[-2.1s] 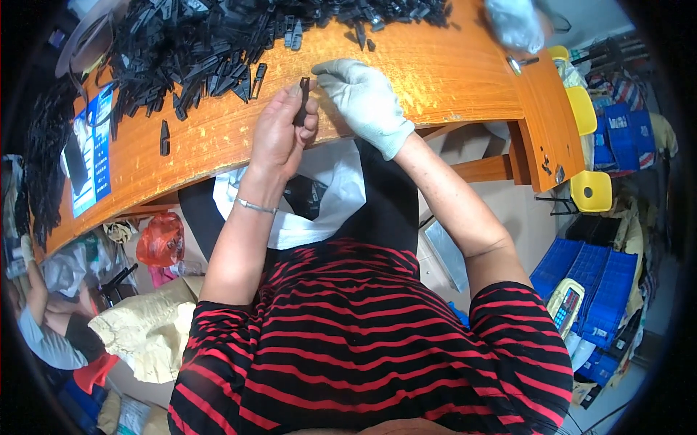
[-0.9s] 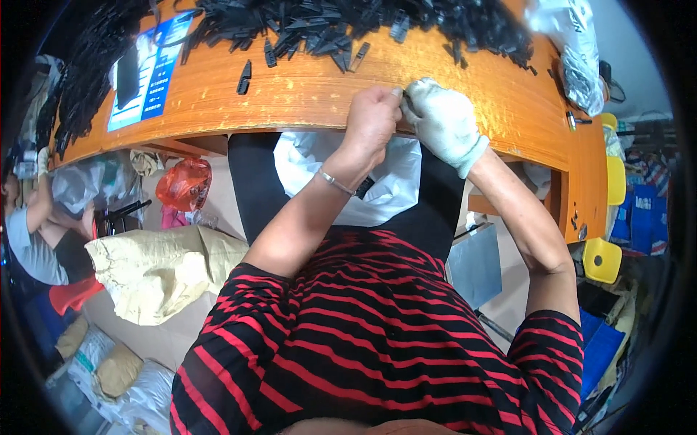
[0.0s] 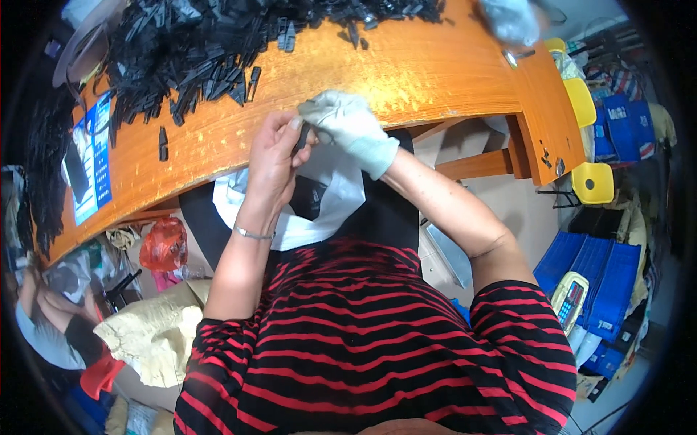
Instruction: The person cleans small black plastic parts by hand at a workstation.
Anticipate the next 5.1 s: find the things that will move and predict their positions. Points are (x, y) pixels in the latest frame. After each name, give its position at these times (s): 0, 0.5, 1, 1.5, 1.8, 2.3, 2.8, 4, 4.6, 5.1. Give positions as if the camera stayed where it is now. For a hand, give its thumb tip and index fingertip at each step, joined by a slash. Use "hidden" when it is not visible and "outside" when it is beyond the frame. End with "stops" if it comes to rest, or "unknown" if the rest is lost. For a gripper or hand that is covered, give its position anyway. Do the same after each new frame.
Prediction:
black plastic clip piece: hidden hidden hidden (303, 52) (309, 71) (312, 74) stops
black plastic clip piece: hidden hidden hidden hidden hidden (349, 61) (354, 66) (358, 78) (354, 65) (354, 75)
left hand: (298, 119)/(302, 118) (290, 173)/(292, 161) (337, 39)/(342, 28) (308, 62)/(300, 52) (314, 76)/(309, 67) (312, 79)/(307, 72) (316, 79)/(311, 72) (315, 78)/(310, 71) (314, 78)/(310, 71) (322, 74)/(315, 62)
right hand: (304, 115)/(302, 117) (367, 60)/(369, 59) (364, 49)/(370, 48) (356, 42)/(351, 40) (361, 35)/(356, 30) (352, 64)/(353, 54) (365, 61)/(354, 54) (365, 59)/(370, 54) (358, 69)/(356, 58) (355, 67)/(347, 67)

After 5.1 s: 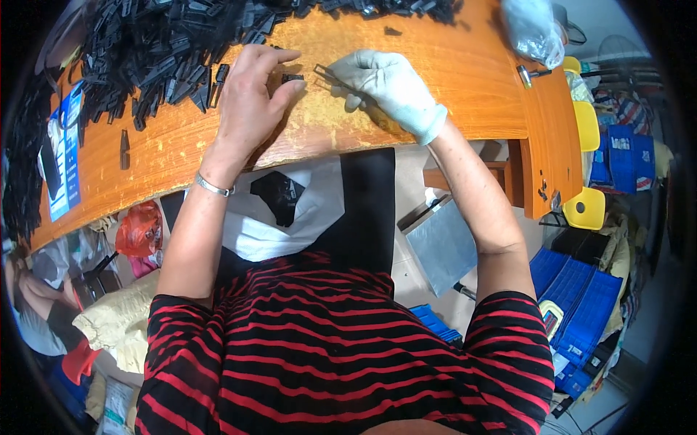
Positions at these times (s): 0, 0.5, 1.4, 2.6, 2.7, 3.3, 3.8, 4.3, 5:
black plastic clip piece: (292, 78) (299, 96) (289, 78) (281, 74) (287, 73) (278, 86) (258, 112) (253, 128) hidden
black plastic clip piece: (340, 82) (342, 97) (317, 77) hidden hidden (310, 85) (291, 109) (272, 122) (294, 187)
left hand: (299, 80)/(293, 64) (308, 103)/(303, 91) (287, 81)/(282, 76) (291, 76)/(284, 71) (290, 76)/(284, 71) (278, 90)/(278, 86) (240, 106)/(267, 118) (239, 121)/(254, 121) (247, 168)/(253, 180)
right hand: (340, 75)/(332, 72) (351, 91)/(346, 72) (317, 81)/(315, 68) (312, 83)/(315, 76) (314, 84)/(318, 76) (307, 98)/(310, 78) (297, 129)/(285, 100) (267, 148)/(264, 114) (250, 192)/(252, 166)

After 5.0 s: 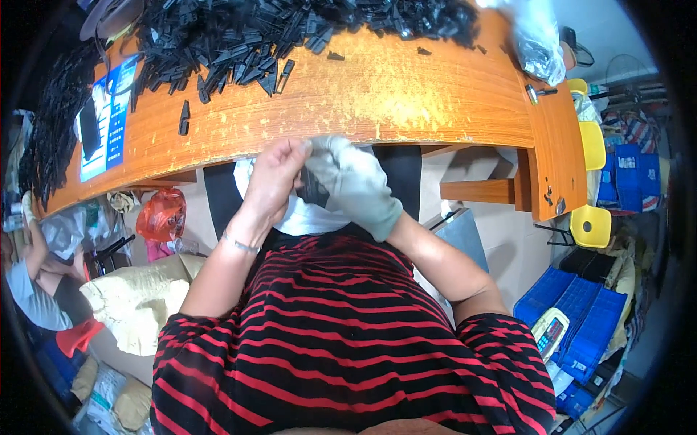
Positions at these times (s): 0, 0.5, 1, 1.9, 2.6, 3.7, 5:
black plastic clip piece: hidden hidden (289, 178) (297, 175) (291, 170) (307, 156) hidden
black plastic clip piece: (343, 166) (348, 202) (322, 179) (317, 171) (310, 145) hidden hidden
left hand: (308, 143)/(310, 154) (308, 237)/(326, 242) (286, 165)/(298, 144) (292, 166)/(309, 164) (285, 155)/(299, 161) (301, 151)/(309, 165) (274, 123)/(285, 103)
right hand: (313, 159)/(314, 141) (352, 206)/(346, 198) (316, 157)/(309, 154) (308, 146)/(306, 134) (303, 152)/(305, 139) (311, 165)/(320, 160) (332, 58)/(322, 49)

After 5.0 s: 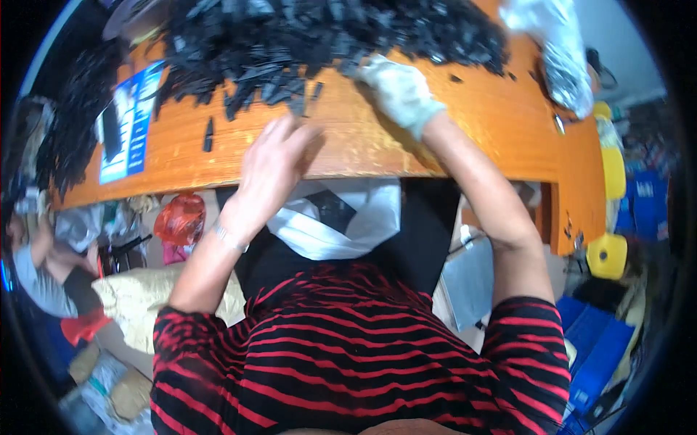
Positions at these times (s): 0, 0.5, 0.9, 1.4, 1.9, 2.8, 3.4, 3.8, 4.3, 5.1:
black plastic clip piece: hidden hidden hidden (330, 122) (340, 127) (358, 135) stops
left hand: (306, 150)/(319, 130) (327, 106)/(325, 103) (344, 106)/(344, 100) (331, 133)/(335, 122) (347, 134)/(341, 126) (356, 141)/(354, 133) stops
right hand: (367, 84)/(358, 73) (384, 98)/(384, 93) (394, 105)/(394, 102) (375, 133)/(367, 131) (376, 141)/(377, 129) (371, 136)/(374, 124) (371, 134)/(373, 124) unknown

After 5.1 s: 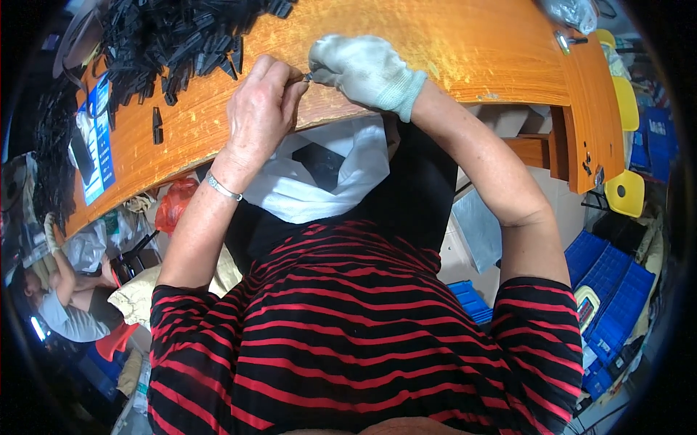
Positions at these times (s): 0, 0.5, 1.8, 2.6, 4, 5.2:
black plastic clip piece: (302, 78) hidden hidden (287, 103) (295, 129) (296, 121)
black plastic clip piece: (313, 76) hidden (323, 62) (318, 96) (314, 94) hidden
left hand: (302, 85)/(294, 79) (304, 84)/(296, 78) (314, 75)/(310, 66) (290, 99)/(292, 91) (285, 112)/(308, 107) (288, 119)/(303, 122)

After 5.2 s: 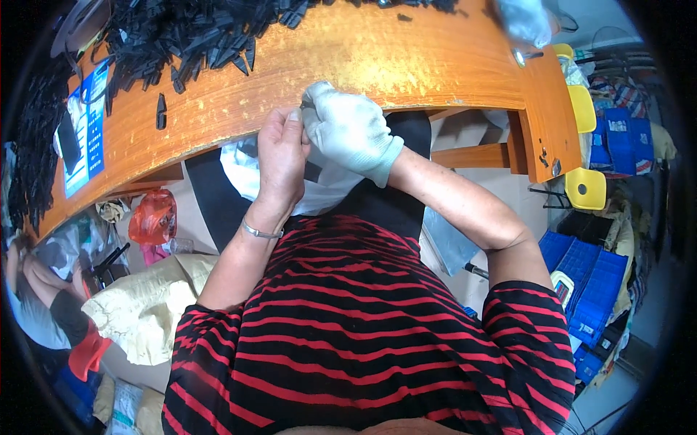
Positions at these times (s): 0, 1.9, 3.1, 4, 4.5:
black plastic clip piece: (302, 113) (283, 96) (296, 104) hidden hidden
black plastic clip piece: hidden (294, 82) (306, 94) hidden hidden
left hand: (296, 111)/(307, 114) (272, 94)/(285, 100) (289, 105)/(301, 111) (290, 112)/(304, 118) (305, 104)/(312, 117)
right hand: (306, 115)/(314, 104) (297, 89)/(299, 78) (302, 106)/(306, 88) (302, 122)/(311, 108) (315, 108)/(322, 103)

